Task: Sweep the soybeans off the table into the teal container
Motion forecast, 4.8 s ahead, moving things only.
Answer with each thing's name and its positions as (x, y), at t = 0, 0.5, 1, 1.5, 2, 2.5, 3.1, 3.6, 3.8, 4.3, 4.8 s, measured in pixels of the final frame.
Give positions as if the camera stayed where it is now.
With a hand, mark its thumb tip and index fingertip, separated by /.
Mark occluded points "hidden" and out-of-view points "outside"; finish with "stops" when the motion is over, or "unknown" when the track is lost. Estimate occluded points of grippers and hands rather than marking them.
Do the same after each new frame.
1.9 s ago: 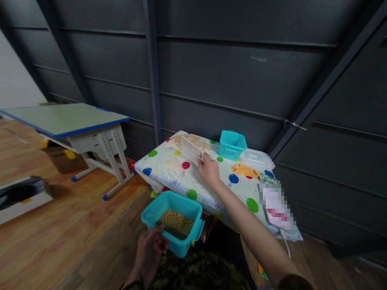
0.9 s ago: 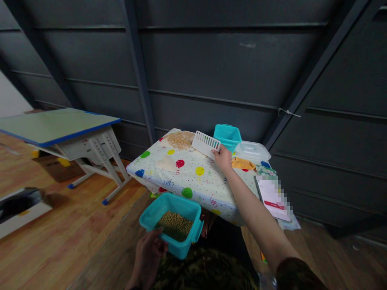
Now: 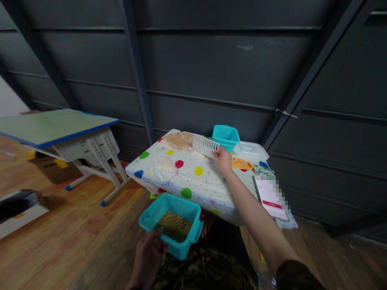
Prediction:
white slotted plastic scraper: (206, 147) (205, 147) (204, 148) (204, 149) (203, 149) (201, 149) (197, 150) (195, 150) (192, 151) (187, 152) (180, 158)
pile of loose soybeans: (181, 141) (180, 141) (180, 141) (179, 141) (180, 141) (179, 141) (179, 141) (178, 140) (180, 140) (180, 140) (171, 139)
right hand: (215, 152)/(216, 152) (214, 153)/(215, 152) (213, 154)/(214, 153) (211, 155)/(213, 154) (211, 157)/(212, 154) (210, 157)/(211, 155) (207, 156)/(208, 155) (207, 156)/(207, 154) (203, 158)/(203, 155) (200, 157)/(200, 156) (194, 163)/(193, 162)

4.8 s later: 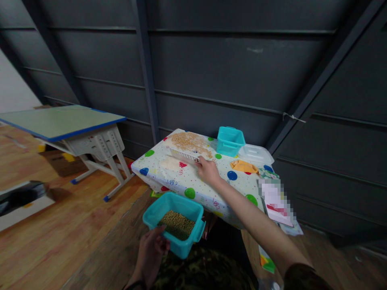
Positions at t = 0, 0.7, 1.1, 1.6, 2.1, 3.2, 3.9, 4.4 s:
white slotted plastic scraper: (184, 158) (173, 160) (177, 152) (192, 146) (196, 148) (201, 148) (201, 151) (218, 148)
right hand: (199, 164)/(197, 162) (184, 169)/(182, 166) (183, 161)/(184, 159) (197, 152)/(198, 150) (202, 152)/(202, 149) (207, 154)/(207, 150) (207, 157)/(207, 153) (224, 156)/(225, 155)

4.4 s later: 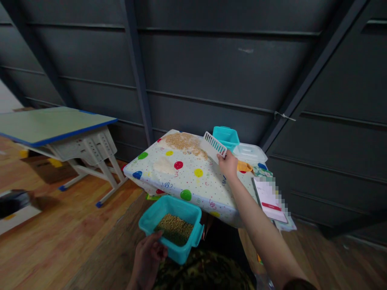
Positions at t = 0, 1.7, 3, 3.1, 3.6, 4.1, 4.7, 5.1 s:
white slotted plastic scraper: (213, 147) (197, 150) (198, 152) (197, 153) (198, 153) (197, 155) (190, 159) (196, 166)
pile of loose soybeans: (184, 143) (182, 142) (179, 142) (180, 142) (179, 141) (179, 141) (170, 141) (170, 141)
right hand: (219, 155)/(219, 155) (208, 156)/(207, 156) (208, 156)/(213, 158) (208, 157)/(212, 158) (209, 157)/(212, 158) (209, 158)/(212, 160) (196, 165)/(197, 162) (201, 170)/(202, 167)

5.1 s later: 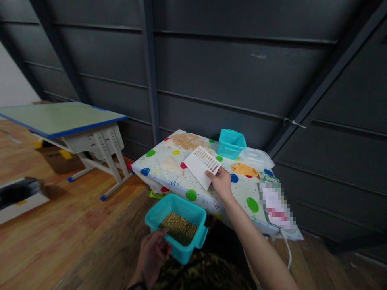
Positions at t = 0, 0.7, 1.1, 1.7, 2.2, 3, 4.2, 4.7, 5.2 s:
teal plastic container: (177, 226) (176, 224) (176, 225) (176, 225) (175, 224) (176, 226) (176, 224) (180, 221) (186, 221)
white slotted plastic scraper: (202, 167) (196, 152) (200, 152) (205, 151) (209, 151) (206, 155) (205, 165) (209, 173) (217, 172)
left hand: (169, 228)/(163, 239) (169, 228)/(162, 240) (168, 227)/(163, 241) (168, 227)/(163, 239) (169, 228)/(162, 241) (170, 229)/(162, 241) (169, 227)/(165, 239) (173, 224)/(168, 236) (181, 225)/(176, 237)
right hand: (207, 172)/(208, 168) (202, 159)/(203, 156) unknown

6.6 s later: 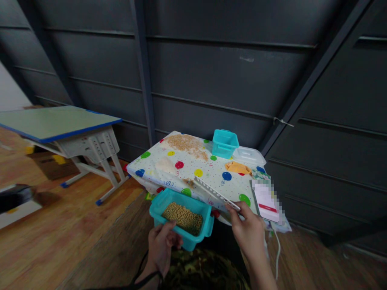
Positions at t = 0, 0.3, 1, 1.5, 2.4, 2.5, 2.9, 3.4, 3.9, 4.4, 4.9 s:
white slotted plastic scraper: (213, 194) (208, 188) (207, 189) (200, 192) (200, 192) (208, 184) (219, 151) (211, 154) (207, 157) (207, 156) (203, 162)
left hand: (178, 220)/(175, 233) (176, 219)/(173, 231) (174, 218)/(171, 231) (171, 218)/(169, 230) (170, 217)/(167, 230) (170, 217)/(168, 230) (169, 220)/(167, 233) stops
right hand: (230, 204)/(226, 208) (222, 192)/(219, 196) (221, 201)/(219, 207) (215, 199)/(209, 199) (214, 199)/(215, 207) (220, 193)/(223, 202) (226, 161)/(226, 163) (218, 163)/(218, 163) (216, 167)/(218, 170) (215, 163)/(219, 166) (214, 167)/(221, 170)

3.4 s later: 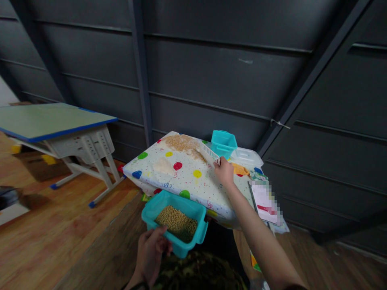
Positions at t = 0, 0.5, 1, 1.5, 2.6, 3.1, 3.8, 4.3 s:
white slotted plastic scraper: (209, 155) (206, 159) (206, 158) (202, 163) (208, 171) (207, 176) (220, 185) (218, 188)
right hand: (217, 164)/(216, 164) (215, 168)/(217, 171) (214, 165)/(218, 167) (213, 169)/(220, 172) (220, 178)/(226, 182) (220, 182)/(226, 187) (233, 193)/(235, 198) (231, 195)/(232, 199)

